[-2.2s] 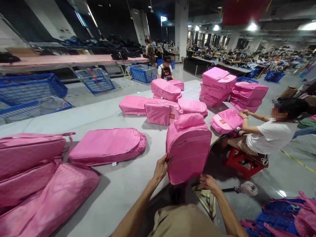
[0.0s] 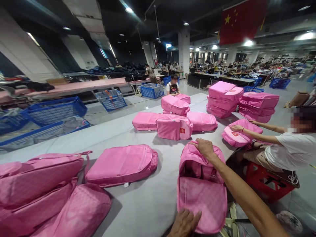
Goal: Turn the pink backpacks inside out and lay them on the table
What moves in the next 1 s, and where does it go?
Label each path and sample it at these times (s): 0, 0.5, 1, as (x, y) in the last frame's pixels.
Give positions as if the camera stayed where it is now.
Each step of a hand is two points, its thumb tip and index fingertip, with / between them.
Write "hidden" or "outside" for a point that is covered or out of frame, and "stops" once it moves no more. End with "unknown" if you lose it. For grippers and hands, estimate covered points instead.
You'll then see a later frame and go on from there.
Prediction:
pink backpack: (201, 184) (199, 184) (215, 195)
right hand: (190, 144)/(197, 145) (191, 157)/(191, 149) (239, 198)/(234, 186)

